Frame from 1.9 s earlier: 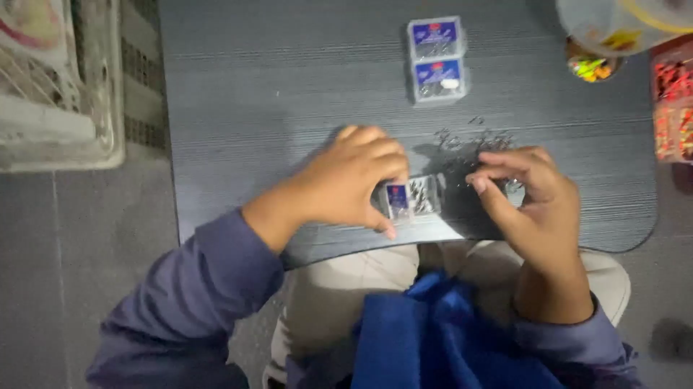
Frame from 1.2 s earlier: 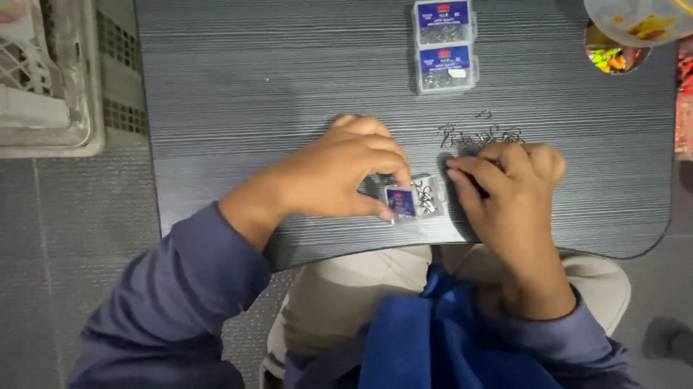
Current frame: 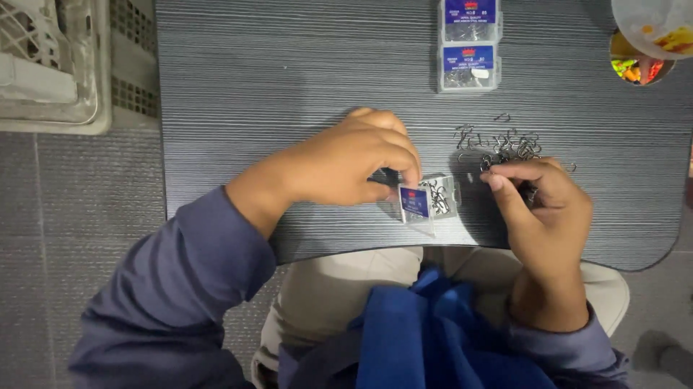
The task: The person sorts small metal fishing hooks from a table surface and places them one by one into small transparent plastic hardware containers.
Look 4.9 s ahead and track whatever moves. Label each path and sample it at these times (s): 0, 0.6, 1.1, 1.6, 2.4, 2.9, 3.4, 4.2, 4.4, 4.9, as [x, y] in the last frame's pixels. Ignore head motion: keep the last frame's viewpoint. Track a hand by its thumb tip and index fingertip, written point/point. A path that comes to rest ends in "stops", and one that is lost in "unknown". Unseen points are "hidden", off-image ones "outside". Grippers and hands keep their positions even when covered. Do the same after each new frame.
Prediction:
right hand: [493, 174]/[493, 172] [472, 156]/[475, 153] [470, 187]/[468, 183] [480, 167]/[490, 163] [503, 173]/[496, 172] [475, 164]/[484, 160] [475, 193]/[474, 189] [512, 169]/[507, 172] [489, 191]/[483, 190] [486, 177]/[498, 172]

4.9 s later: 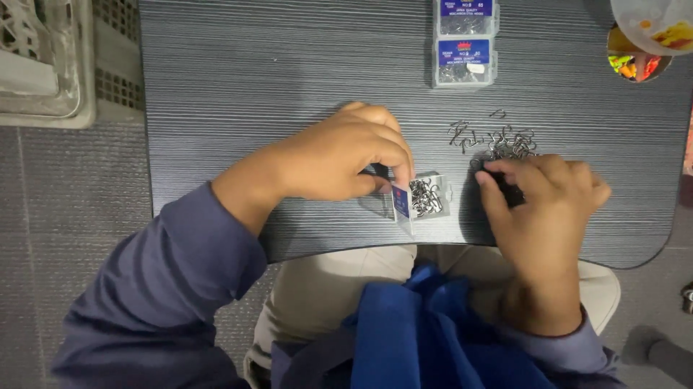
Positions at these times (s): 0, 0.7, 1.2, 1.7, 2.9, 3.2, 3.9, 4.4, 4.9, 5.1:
left hand: [389, 189]/[401, 193] [387, 189]/[400, 193] [388, 189]/[400, 193] [388, 189]/[401, 193] [388, 189]/[399, 195] [388, 188]/[400, 194] [387, 190]/[400, 194] [391, 199]/[409, 191] [396, 198]/[403, 195] [404, 196]/[405, 190]
right hand: [480, 173]/[493, 168] [488, 171]/[493, 174] [480, 156]/[488, 151] [482, 190]/[481, 197] [466, 175]/[472, 172] [470, 174]/[478, 174] [505, 165]/[498, 157] [466, 146]/[475, 153] [504, 171]/[506, 163] [479, 167]/[495, 163]

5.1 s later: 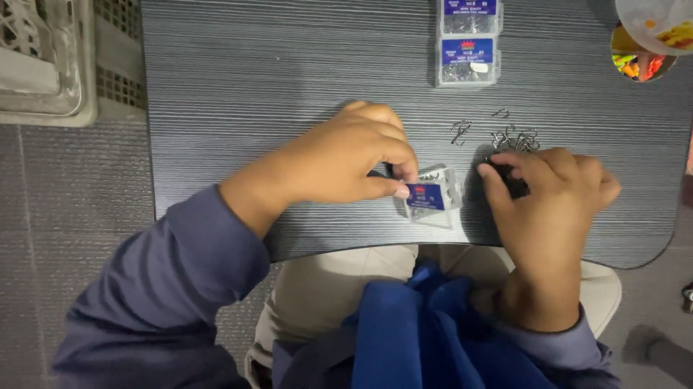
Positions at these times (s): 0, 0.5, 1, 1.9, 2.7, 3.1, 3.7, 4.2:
clear plastic hook box with blue label: [431, 194] [433, 189] [430, 194] [429, 196] [425, 199] [423, 201] [418, 203] [409, 207]
small metal fishing hook: hidden hidden hidden hidden hidden [459, 181] [445, 175] [437, 172]
left hand: [407, 195]/[408, 189] [400, 189]/[413, 185] [398, 183]/[411, 189] [394, 181]/[409, 190] [385, 179]/[406, 191] [383, 179]/[407, 190] [387, 192]/[398, 197] [376, 201]/[381, 201]
right hand: [482, 166]/[498, 162] [494, 167]/[496, 168] [509, 163]/[504, 163] [490, 185]/[480, 176] [480, 172]/[470, 164] [469, 172]/[459, 166] [482, 173]/[484, 173] [435, 171]/[445, 170]

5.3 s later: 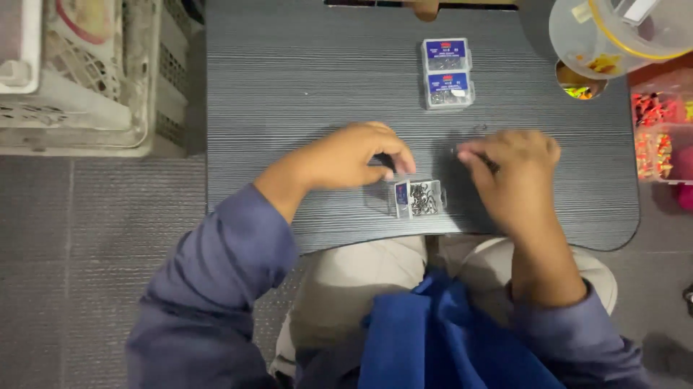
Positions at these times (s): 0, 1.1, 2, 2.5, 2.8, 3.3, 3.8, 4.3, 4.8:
clear plastic hook box with blue label: [417, 198] [432, 203] [396, 88] [408, 74] [404, 76] [398, 78] stops
clear plastic hook box with white-backed label: [639, 11] [639, 11] [639, 11] outside outside [511, 135] [436, 160] [435, 180] [433, 185]
left hand: [392, 178]/[408, 174] [471, 256]/[445, 203] [397, 109]/[414, 81] [422, 113]/[435, 65] [434, 119]/[440, 77] [538, 208]/[555, 101] [437, 189]/[437, 145] [412, 215]/[426, 170] [414, 189]/[423, 181]
right hand: [462, 155]/[466, 151] [583, 229]/[581, 221] outside [589, 54]/[610, 33] outside [556, 166]/[527, 148] [550, 149]/[528, 143] [520, 155]/[496, 148] [529, 164]/[508, 163]

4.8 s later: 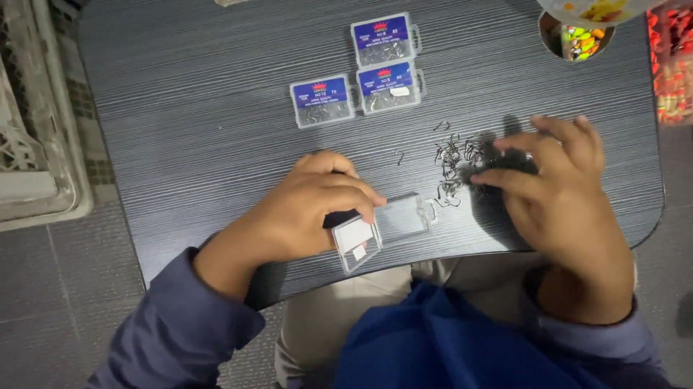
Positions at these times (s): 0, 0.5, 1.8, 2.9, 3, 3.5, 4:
right hand: [505, 176]/[478, 179] [454, 188]/[463, 180] [463, 177]/[463, 175] [453, 194]/[459, 193] [474, 188]/[475, 186] [470, 189]/[472, 180] [436, 181]/[440, 178]

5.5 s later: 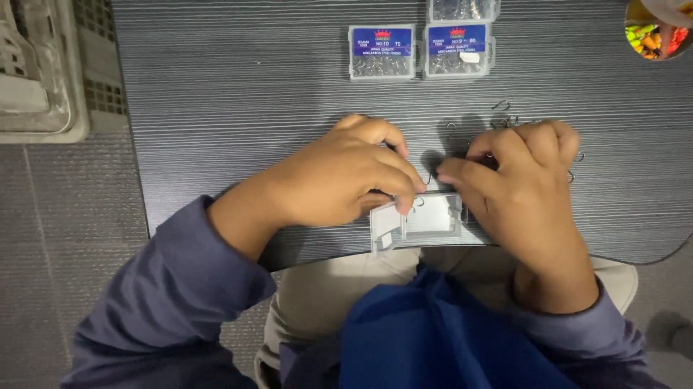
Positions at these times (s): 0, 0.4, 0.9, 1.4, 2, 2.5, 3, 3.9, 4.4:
clear plastic hook box with white-backed label: [417, 218] [415, 220] [419, 211] [414, 203] stops
left hand: [394, 203]/[400, 215] [393, 203]/[397, 218] [390, 185]/[403, 204] [373, 179]/[390, 201] [365, 180]/[404, 198] [381, 180]/[410, 192] [381, 178]/[411, 190] [377, 176]/[410, 191] [367, 173]/[411, 191]
right hand: [445, 160]/[442, 171] [441, 169]/[431, 177] [465, 179]/[445, 187] [451, 134]/[468, 138] [516, 159]/[514, 146] [471, 149]/[485, 153] [489, 184]/[486, 181] [504, 157]/[506, 155] [494, 155]/[492, 144]

